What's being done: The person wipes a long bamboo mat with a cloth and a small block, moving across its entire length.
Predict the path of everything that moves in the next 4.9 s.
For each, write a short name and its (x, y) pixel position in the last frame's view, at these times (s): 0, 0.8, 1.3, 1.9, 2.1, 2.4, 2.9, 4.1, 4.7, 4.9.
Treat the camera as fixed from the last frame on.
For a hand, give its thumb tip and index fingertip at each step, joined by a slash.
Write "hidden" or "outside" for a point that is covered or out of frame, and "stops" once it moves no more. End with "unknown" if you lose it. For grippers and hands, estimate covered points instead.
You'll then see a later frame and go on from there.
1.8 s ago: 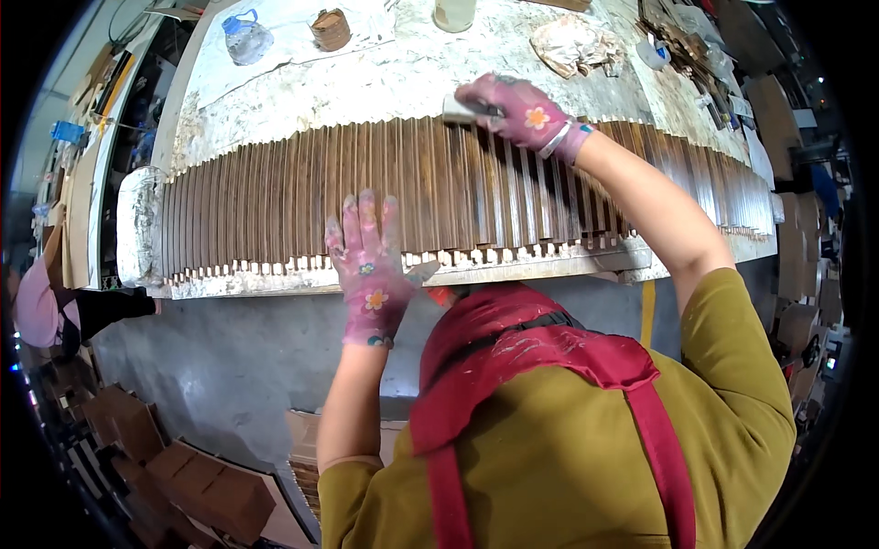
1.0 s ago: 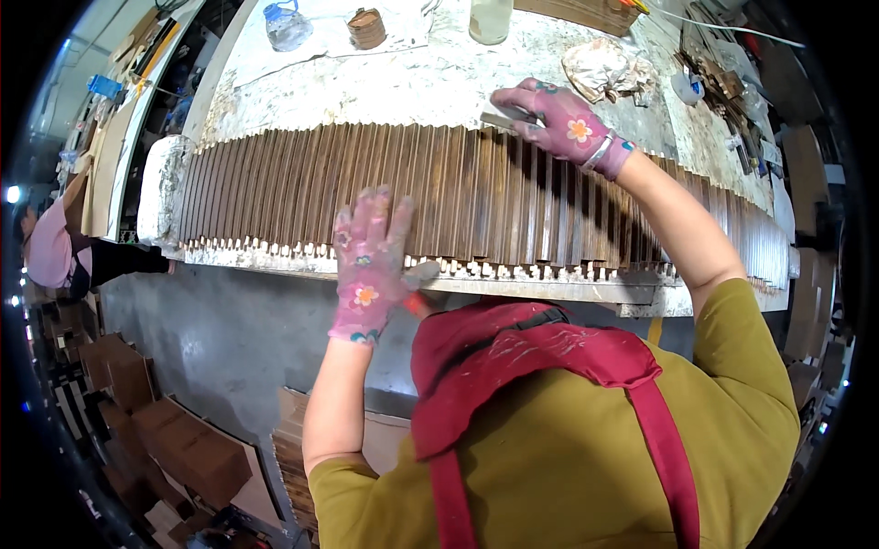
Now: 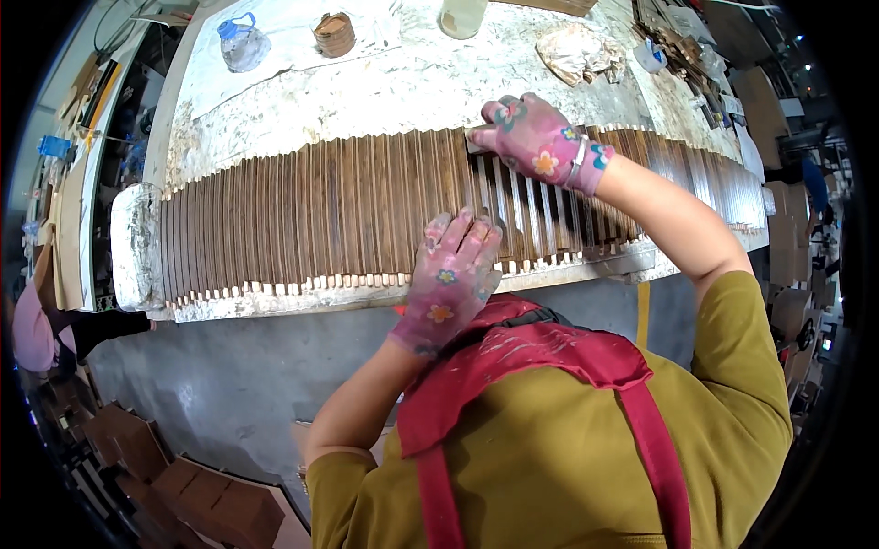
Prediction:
small sanding block: (479, 141) (512, 136) (509, 143) (429, 128) (465, 164) (428, 147) (446, 243) (458, 188) (342, 123) (384, 237)
left hand: (494, 272)/(494, 233) (499, 274)/(496, 233) (470, 272)/(469, 237) (447, 276)/(428, 226) (440, 277)/(415, 227) (440, 277)/(418, 225) (442, 277)/(403, 222) (393, 278)/(352, 236) (382, 275)/(329, 238) (384, 276)/(326, 239)
right hand: (501, 136)/(475, 128) (532, 140)/(501, 123) (520, 153)/(490, 132) (447, 140)/(421, 117) (478, 167)/(445, 145) (450, 166)/(424, 141) (474, 249)/(441, 230) (480, 171)/(441, 170) (352, 133)/(337, 114) (403, 230)/(374, 216)

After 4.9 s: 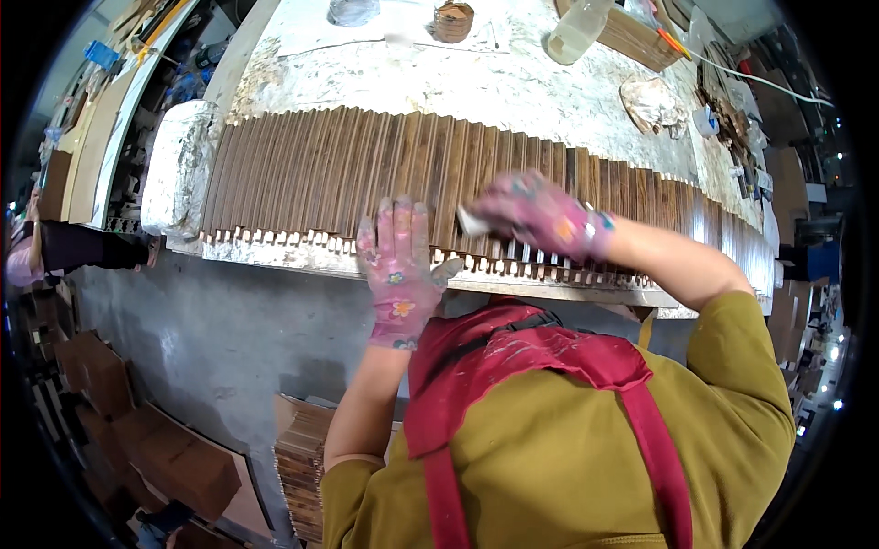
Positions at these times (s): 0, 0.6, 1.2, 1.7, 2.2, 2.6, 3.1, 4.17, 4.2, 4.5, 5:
small sanding block: (475, 221) (464, 257) (397, 173) (334, 124) (335, 102) (298, 142) (285, 99) (268, 239) (269, 221) (375, 44) (382, 38)
left hand: (457, 259)/(415, 207) (406, 253)/(352, 208) (377, 249)/(323, 208) (378, 247)/(325, 208) (329, 243)/(266, 210) (332, 243)/(281, 206) (317, 239)/(255, 215) (318, 242)/(252, 234) (316, 244)/(250, 237) (311, 248)/(247, 238) (292, 250)/(234, 244)
right hand: (494, 218)/(472, 198) (485, 243)/(444, 230) (418, 176)/(393, 159) (355, 131)/(337, 115) (351, 113)/(334, 97) (329, 159)/(301, 145) (301, 111)/(283, 97) (283, 211)/(256, 204) (287, 202)/(259, 190) (373, 50)/(384, 36) (560, 88)/(567, 66)

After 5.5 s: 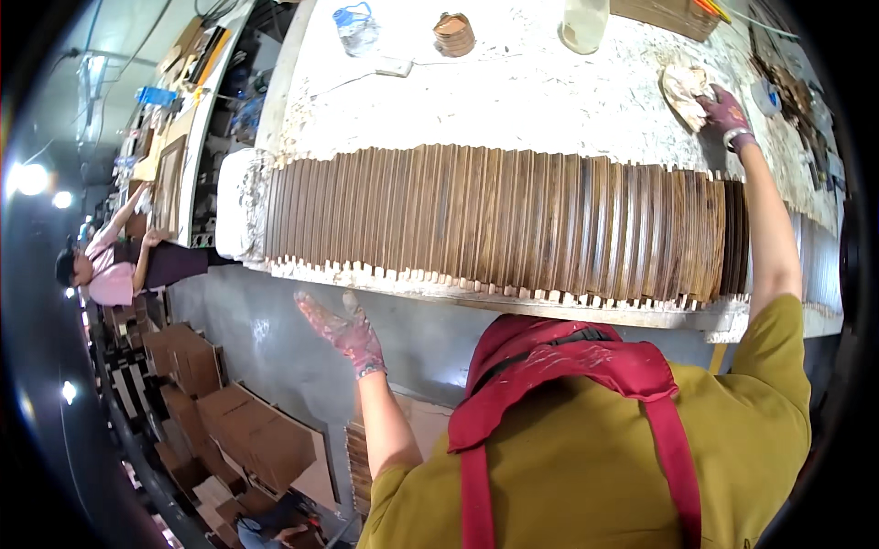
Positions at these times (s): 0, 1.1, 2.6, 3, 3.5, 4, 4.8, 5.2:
stained white cloth: (688, 93) (451, 192) (406, 178) (397, 149) (406, 146) (401, 163) (405, 167) (407, 185)
left hand: (343, 301)/(301, 294) (444, 280)/(436, 256) (401, 268)/(396, 266) (396, 266)/(394, 264) (400, 267)/(388, 254) stops
right hand: (698, 96)/(709, 85) (451, 240)/(426, 233) (400, 236)/(407, 228) (404, 191)/(414, 170) (415, 149)/(400, 138) (415, 195)/(402, 186) (419, 210)/(400, 205) (414, 234)/(397, 229)

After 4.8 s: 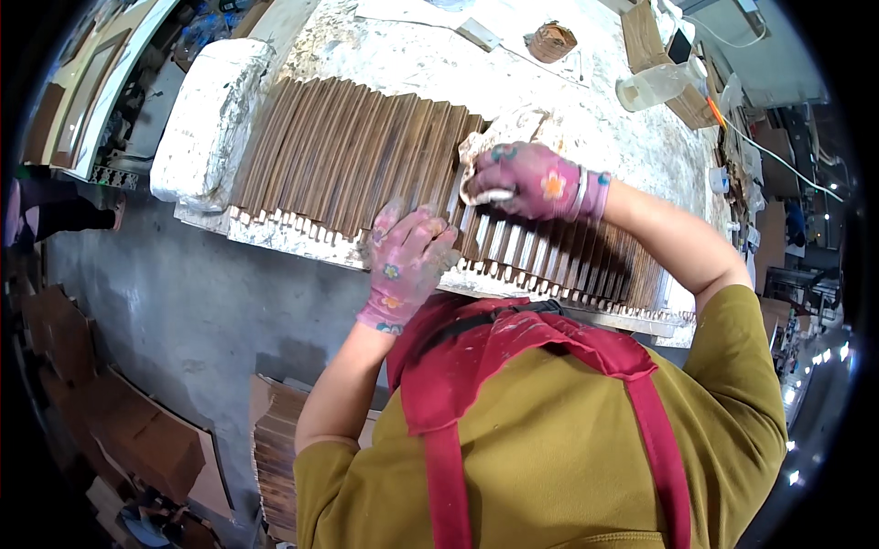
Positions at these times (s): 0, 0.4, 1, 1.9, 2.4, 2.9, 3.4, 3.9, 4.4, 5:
stained white cloth: (514, 148) (510, 167) (508, 151) (537, 145) (498, 143) (501, 167) (469, 134) (400, 169) (326, 164) (311, 59)
left hand: (454, 252)/(452, 233) (449, 249)/(448, 233) (456, 248)/(441, 241) (455, 256)/(458, 231) (457, 252)/(455, 234) (463, 251)/(457, 234) (445, 254)/(435, 223) (378, 238)/(336, 192) (321, 215)/(274, 187) (286, 196)/(261, 175)
right hand: (494, 197)/(471, 184) (482, 222)/(462, 211) (480, 212)/(466, 195) (533, 130)/(521, 111) (490, 156)/(480, 137) (492, 171)/(479, 145) (477, 160)/(464, 137) (423, 201)/(381, 184) (327, 168)/(306, 151) (329, 72)/(312, 74)

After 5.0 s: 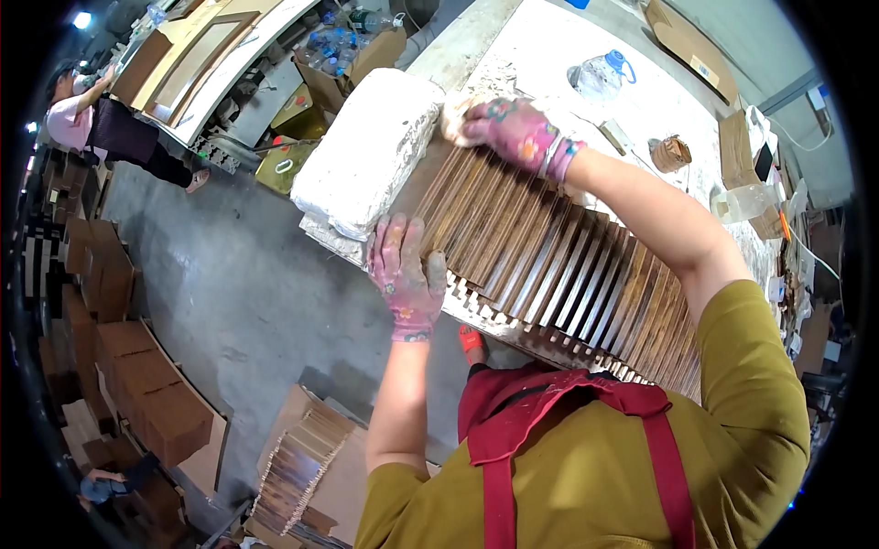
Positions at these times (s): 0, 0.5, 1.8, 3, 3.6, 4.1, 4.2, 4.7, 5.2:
stained white cloth: (474, 119) (462, 122) (462, 118) (453, 167) (534, 131) (488, 163) (489, 145) (532, 138) (516, 142)
left hand: (442, 251)/(417, 222) (441, 250)/(417, 223) (439, 254)/(417, 226) (446, 257)/(385, 224) (438, 252)/(383, 222) (457, 260)/(396, 223) (457, 259)/(397, 223) (480, 276)/(457, 245) (479, 278)/(477, 255)
right hand: (489, 139)/(471, 134) (477, 144)/(455, 140) (468, 148)/(457, 146) (452, 220)/(434, 218) (525, 136)/(511, 123) (494, 203)/(471, 202) (498, 192)/(472, 193) (530, 157)/(515, 149) (516, 180)/(498, 188)

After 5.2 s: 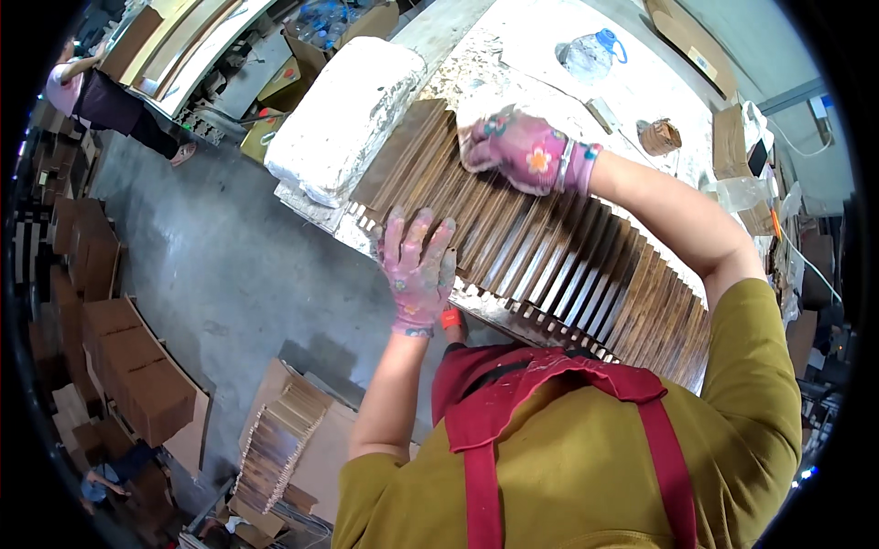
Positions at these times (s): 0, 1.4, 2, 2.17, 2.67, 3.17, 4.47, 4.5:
stained white cloth: (497, 113) (497, 117) (562, 209) (592, 202) (619, 217) (629, 285) (705, 352) (699, 362)
left hand: (452, 248)/(450, 224) (452, 245)/(443, 219) (505, 294)/(498, 256) (504, 291)/(498, 256) (499, 289)/(485, 245) (567, 333)/(581, 305) (704, 346)/(720, 349) (697, 360)/(712, 364)
right hand: (495, 151)/(476, 158) (510, 148)/(498, 151) (556, 241)/(526, 228) (582, 186)/(563, 167) (625, 188)/(615, 163) (602, 308)/(599, 286) (666, 393)/(688, 393) (666, 390)/(688, 391)

